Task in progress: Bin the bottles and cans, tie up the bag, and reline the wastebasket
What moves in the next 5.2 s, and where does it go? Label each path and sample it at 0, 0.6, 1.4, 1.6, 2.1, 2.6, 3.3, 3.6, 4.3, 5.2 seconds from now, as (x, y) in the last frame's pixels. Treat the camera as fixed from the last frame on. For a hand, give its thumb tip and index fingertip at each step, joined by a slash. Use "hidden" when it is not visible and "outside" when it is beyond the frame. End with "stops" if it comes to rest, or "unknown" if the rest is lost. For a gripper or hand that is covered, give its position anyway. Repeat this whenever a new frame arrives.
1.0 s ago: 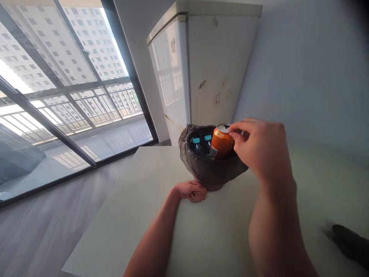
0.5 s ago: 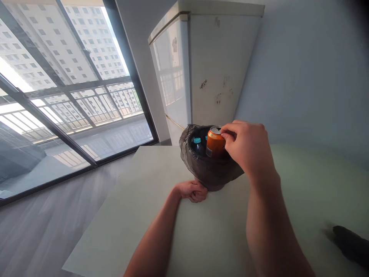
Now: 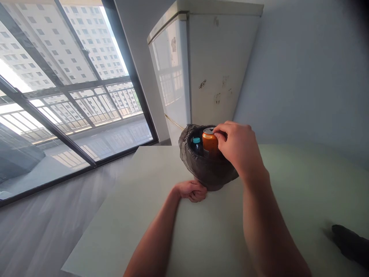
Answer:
orange soda can: (210, 142) (210, 144) (211, 149) (212, 149) (212, 150) (212, 150) (213, 150) (215, 146) stops
black plastic trash bag: (209, 165) (209, 165) (209, 165) (209, 165) (209, 165) (209, 165) (209, 165) (209, 165) (221, 161) (228, 155)
left hand: (207, 191)/(195, 191) (207, 191)/(195, 191) (207, 190)/(195, 191) (207, 190)/(195, 191) (207, 190)/(195, 191) (206, 190)/(194, 191) (180, 179)/(181, 181) (174, 162)/(175, 170) (184, 162)/(184, 166) (189, 148)/(186, 155)
right hand: (220, 133)/(213, 136) (219, 136)/(212, 137) (222, 146)/(215, 148) (224, 147)/(217, 150) (221, 147)/(217, 150) (220, 147)/(217, 150) (222, 145)/(218, 147) (261, 128)/(253, 128) (250, 143)/(240, 135) (259, 127)/(261, 125)

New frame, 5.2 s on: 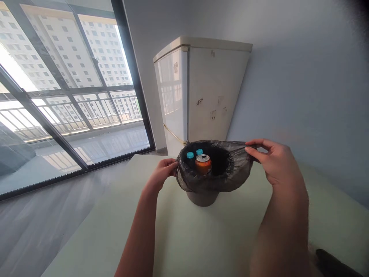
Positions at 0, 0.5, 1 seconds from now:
black plastic trash bag: (212, 174) (208, 155) (211, 158)
left hand: (182, 162)/(179, 168) (145, 148)/(145, 150) (158, 152)/(151, 150)
right hand: (245, 148)/(247, 146) (262, 144)/(265, 140) (250, 155)/(268, 138)

